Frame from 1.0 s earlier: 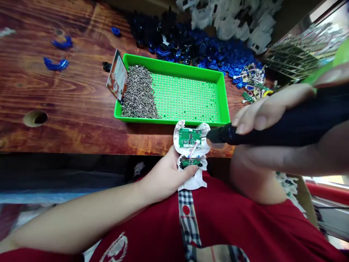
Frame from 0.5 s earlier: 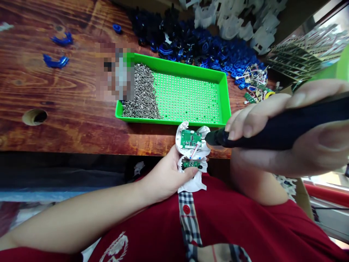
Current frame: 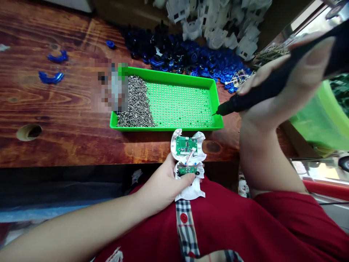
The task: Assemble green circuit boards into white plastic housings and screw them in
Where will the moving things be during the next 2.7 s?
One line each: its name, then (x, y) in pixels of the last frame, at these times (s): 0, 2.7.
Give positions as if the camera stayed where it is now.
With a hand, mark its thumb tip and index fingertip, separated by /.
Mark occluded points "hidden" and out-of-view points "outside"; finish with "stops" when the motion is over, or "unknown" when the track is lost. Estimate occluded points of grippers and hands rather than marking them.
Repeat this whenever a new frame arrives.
black electric screwdriver: (286, 76) (292, 81)
right hand: (323, 43)/(293, 47) (348, 49)/(300, 56)

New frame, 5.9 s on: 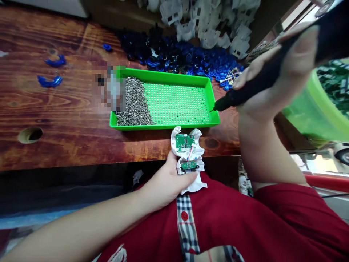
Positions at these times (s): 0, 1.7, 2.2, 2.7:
black electric screwdriver: (284, 65) hidden hidden (280, 78)

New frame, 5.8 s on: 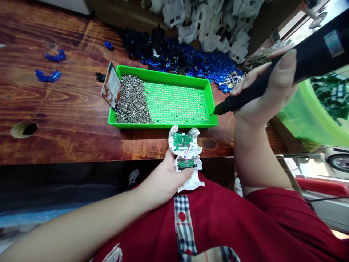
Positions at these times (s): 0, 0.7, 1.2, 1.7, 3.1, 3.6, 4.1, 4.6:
black electric screwdriver: (284, 73) (284, 69) (266, 83) (235, 107) (306, 116) stops
left hand: (198, 168)/(189, 149) (199, 168)/(188, 148) (197, 167)/(188, 147) (196, 167)/(188, 145) (197, 173)/(195, 148) (189, 174)/(191, 149) (189, 173)/(192, 148) (188, 178)/(190, 148)
right hand: (290, 57)/(275, 56) (262, 68)/(258, 65) unknown

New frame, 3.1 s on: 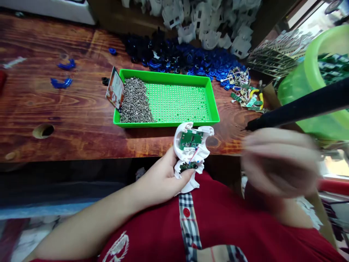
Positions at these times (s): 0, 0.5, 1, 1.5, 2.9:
left hand: (197, 168)/(195, 145) (190, 170)/(191, 146) (190, 169)/(193, 145) (189, 174)/(190, 145) (184, 167)/(190, 143)

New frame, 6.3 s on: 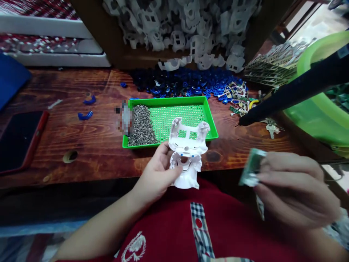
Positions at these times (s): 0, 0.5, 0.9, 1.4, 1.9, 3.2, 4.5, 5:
white plastic housing: (188, 153) (185, 163) (184, 167) (183, 165) (178, 165) (163, 173) (160, 153) (162, 155)
wide green circuit board: (252, 167) (186, 149) (184, 151) (184, 150) (180, 154) (164, 154) (155, 139) (158, 140)
left hand: (190, 166)/(181, 143) (185, 179)/(178, 150) (185, 182)/(179, 156) (181, 181)/(174, 150) (182, 177)/(174, 154) (175, 162)/(167, 148) (171, 174)/(155, 137) (173, 164)/(163, 142)
right hand: (236, 180)/(240, 175) (197, 163)/(195, 158) (194, 164)/(192, 159) (194, 163)/(190, 158) (188, 168)/(185, 162) (206, 129)/(204, 122) (179, 168)/(176, 162) (179, 175)/(169, 167)

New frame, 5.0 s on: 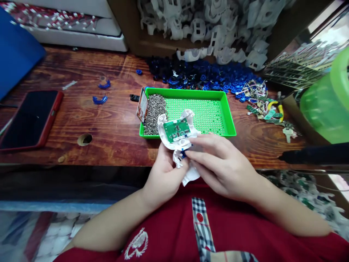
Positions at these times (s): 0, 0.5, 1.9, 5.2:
white plastic housing: (179, 146) (192, 152) (197, 135) (197, 135)
wide green circuit board: (177, 130) (193, 133) (194, 124) (194, 124)
small blue plastic insert: (183, 154) (190, 155) (195, 141) (195, 141)
narrow green circuit board: hidden hidden (223, 162) (244, 165)
left hand: (194, 156)/(182, 133) (202, 158)/(196, 144) (180, 145)/(200, 153) (217, 184)/(225, 171)

